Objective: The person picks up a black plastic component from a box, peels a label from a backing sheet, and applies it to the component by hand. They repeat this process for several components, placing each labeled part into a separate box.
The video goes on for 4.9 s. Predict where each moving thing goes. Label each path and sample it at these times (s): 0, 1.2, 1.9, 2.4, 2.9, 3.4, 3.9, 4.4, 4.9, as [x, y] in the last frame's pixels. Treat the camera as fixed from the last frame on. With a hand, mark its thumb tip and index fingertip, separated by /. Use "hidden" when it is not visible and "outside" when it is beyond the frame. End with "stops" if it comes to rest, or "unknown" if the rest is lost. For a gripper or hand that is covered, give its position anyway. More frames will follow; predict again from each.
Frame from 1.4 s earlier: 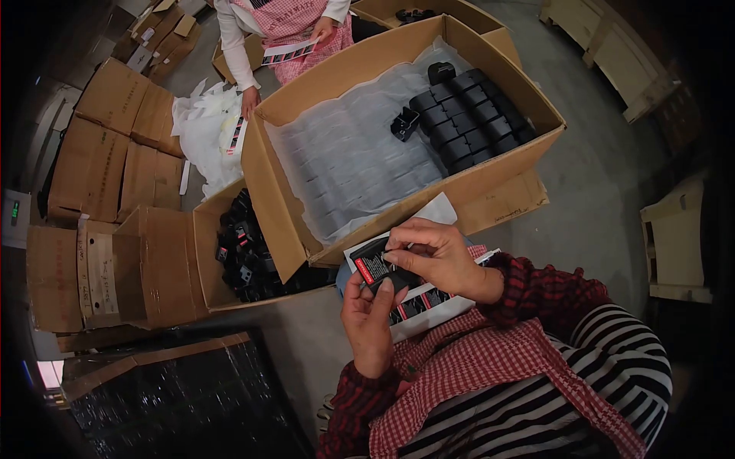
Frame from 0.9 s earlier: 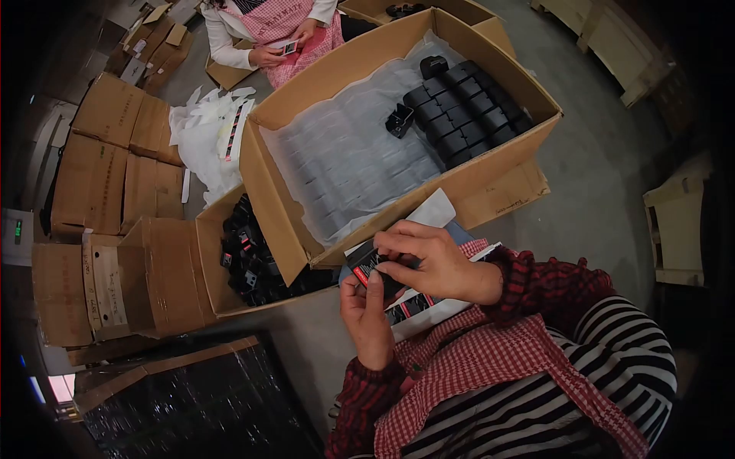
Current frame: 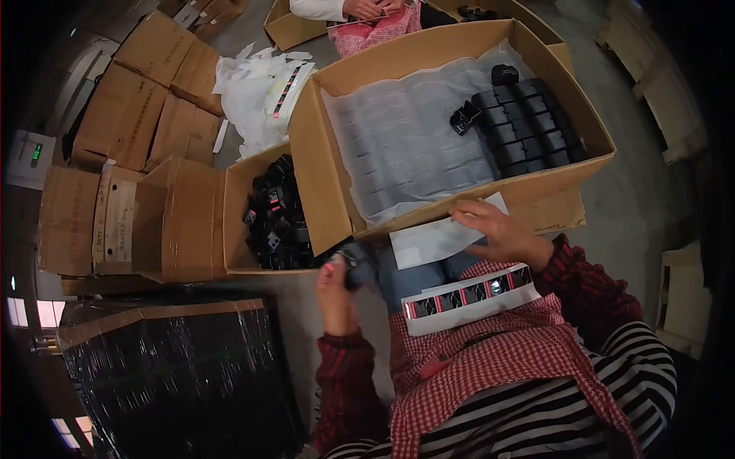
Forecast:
white backing sheet: [442, 235] [447, 232] [473, 221] [440, 241] [463, 303] [555, 253] [551, 222] [523, 217] [523, 217]
black and red label: hidden [408, 251] [442, 269] [439, 270] [443, 292] [571, 223] [598, 206] [516, 262] [523, 180]
left hand: [334, 258]/[341, 257] [420, 259]/[414, 245] [450, 274]/[449, 249] [447, 279]/[449, 277] [445, 303]/[448, 302] [554, 250]/[544, 255] [527, 227]/[531, 217] [416, 304]/[406, 293] [442, 208]/[437, 197]
right hand: [467, 244]/[455, 218] [467, 228]/[460, 211] [462, 273]/[454, 247] [458, 272]/[454, 260] [464, 282]/[464, 273] [584, 217]/[587, 208] [610, 209]/[609, 192] [526, 261]/[523, 255] [533, 167]/[543, 126]

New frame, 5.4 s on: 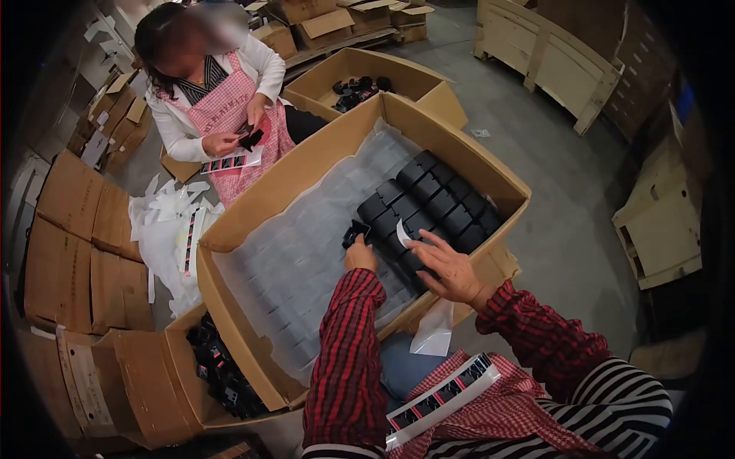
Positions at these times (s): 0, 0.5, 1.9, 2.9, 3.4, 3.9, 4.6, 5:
black plastic component: [356, 235] [349, 315] [368, 428] [368, 430] [366, 426] [363, 418] [255, 414] hidden
black and red label: [403, 234] [419, 257] [364, 446] [358, 442] [358, 434] [353, 425] hidden hidden
left hand: [368, 244]/[359, 231] [343, 338]/[330, 324] [379, 454]/[360, 433] [377, 451]/[356, 428] [369, 446]/[357, 424] [362, 439]/[353, 425] [235, 420]/[241, 412] [200, 396]/[201, 389]
right hand: [425, 274]/[415, 249] [426, 273]/[427, 249] [384, 437]/[381, 431] [379, 437]/[378, 431] [378, 433]/[367, 419] [392, 395]/[392, 355] [377, 350]/[377, 352] [426, 276]/[412, 264]

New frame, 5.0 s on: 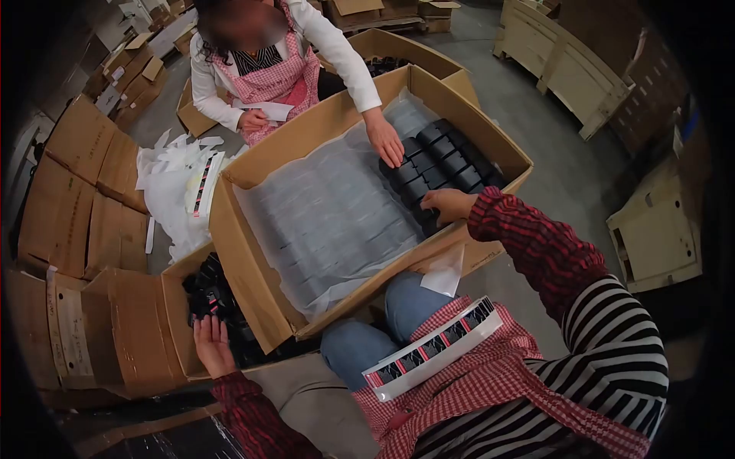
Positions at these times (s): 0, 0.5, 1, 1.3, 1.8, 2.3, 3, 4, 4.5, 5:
black plastic component: [430, 220] [416, 222] [401, 224] [384, 244] [406, 339] [410, 341] [409, 343] [436, 306] [440, 317] [443, 327]
white strip of black and red labels: [434, 349] [434, 349] [434, 349] [434, 349] [434, 349] [434, 349] [443, 340] [446, 338] [455, 343] [455, 347]
left hand: [198, 326]/[199, 322] [329, 348]/[328, 341] [355, 351]/[354, 344] [372, 330]/[362, 311] [337, 334]/[374, 323] [426, 350]/[417, 330] [409, 341]/[406, 333] [450, 323]/[446, 306] [460, 341]/[448, 334] [454, 339]/[448, 333]
right hand: [438, 221]/[426, 209] [431, 232]/[422, 232] [417, 228]/[403, 218] [408, 248]/[382, 216] [437, 330]/[418, 340] [413, 350]/[391, 328] [485, 324]/[472, 296] [479, 324]/[468, 311] [476, 335]/[466, 325] [472, 332]/[464, 326]

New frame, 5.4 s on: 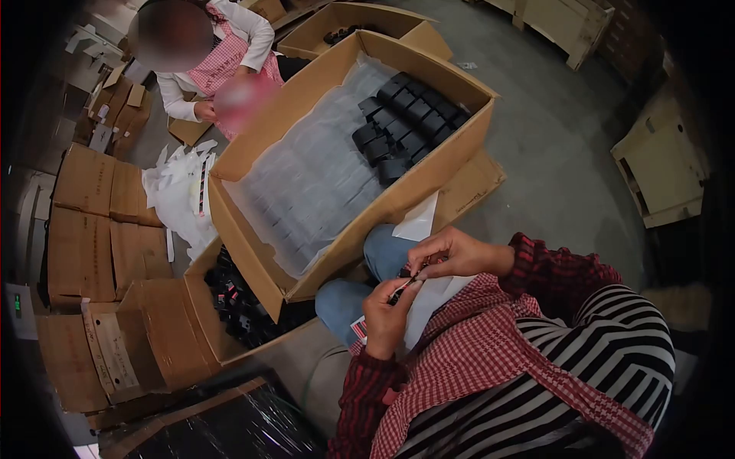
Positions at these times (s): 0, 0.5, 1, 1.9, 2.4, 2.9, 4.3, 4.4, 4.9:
black plastic component: [404, 279] [396, 285] [384, 285] [358, 284] stops
white strip of black and red labels: [419, 298] [419, 293] [421, 295] [407, 308] stops
black and red label: hidden hidden hidden [368, 282] [352, 291] stops
left hand: [416, 286]/[412, 283] [413, 284]/[406, 272] [409, 296]/[407, 289] [364, 303]/[324, 275] [365, 303]/[322, 276] [366, 303]/[324, 276] [365, 305]/[329, 276] stops
right hand: [424, 276]/[413, 271] [421, 266]/[414, 260] [446, 263]/[440, 257] [381, 269]/[373, 265] [363, 280]/[358, 272] stops

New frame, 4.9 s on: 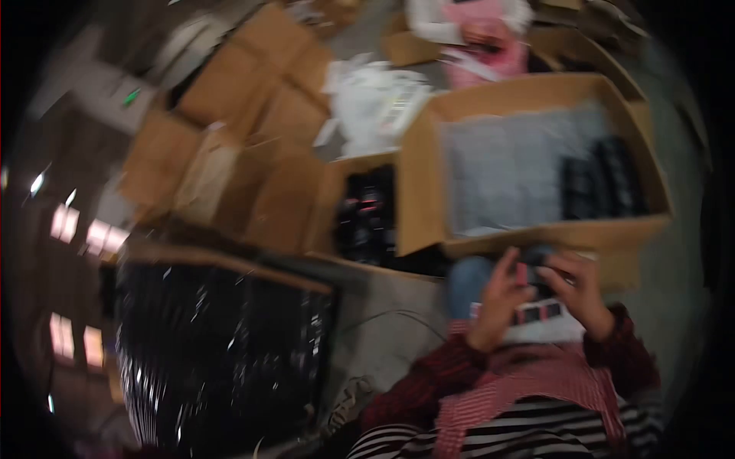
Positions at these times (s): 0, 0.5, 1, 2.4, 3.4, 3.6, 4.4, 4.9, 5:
black plastic component: [535, 277] [485, 283] [481, 280] [438, 263] [478, 265] [479, 266] stops
black and red label: [528, 274] [480, 281] [475, 279] [437, 273] [477, 262] [478, 262] [474, 269] stops
left hand: [528, 292]/[512, 251] [485, 289]/[460, 255] [476, 292]/[452, 257] [435, 275]/[408, 242] [475, 279]/[451, 244] [477, 280]/[453, 244] [480, 289]/[451, 249] stops
right hand: [543, 274]/[544, 269] [499, 274]/[504, 269] [492, 270]/[495, 261] [454, 266]/[465, 262] [491, 253]/[492, 252] [492, 252]/[489, 249] [491, 262]/[488, 254] stops

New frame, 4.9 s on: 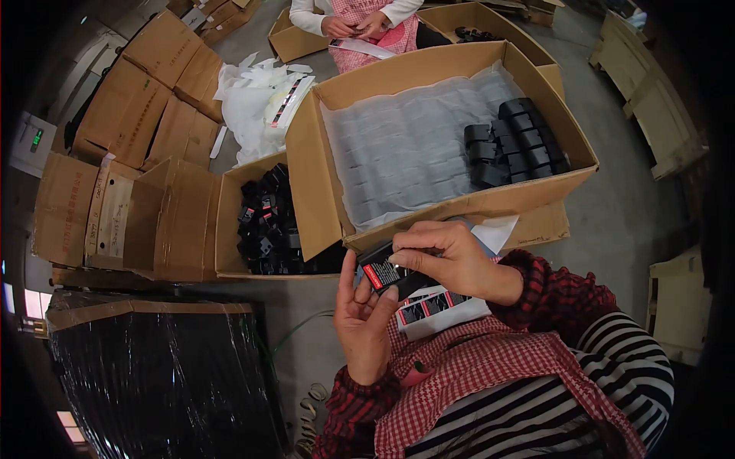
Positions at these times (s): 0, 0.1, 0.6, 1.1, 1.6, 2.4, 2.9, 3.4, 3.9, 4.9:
black plastic component: [390, 270] [390, 270] [390, 269] [392, 270] [395, 270] [399, 258] [384, 278] hidden hidden hidden
black plastic component: [488, 174] [488, 174] [488, 174] [488, 174] [488, 174] [488, 174] [488, 174] [485, 169] [463, 162] [442, 268]
black and red label: [382, 273] [382, 273] [383, 272] [383, 270] [385, 270] [383, 257] [371, 276] hidden hidden hidden
left hand: [394, 291]/[350, 254] [393, 291]/[350, 254] [393, 291]/[353, 254] [394, 290]/[353, 255] [391, 284]/[359, 253] [383, 265]/[367, 244] [360, 279]/[352, 265] [312, 254]/[310, 245] [379, 258]/[381, 250] [441, 275]/[419, 250]
right hand: [398, 263]/[394, 253] [398, 262]/[395, 253] [400, 261]/[397, 252] [399, 263]/[398, 252] [397, 260]/[398, 237] [395, 261]/[393, 221] [406, 258]/[397, 245] [475, 175]/[474, 166] [480, 181]/[472, 157] [476, 261]/[467, 234]

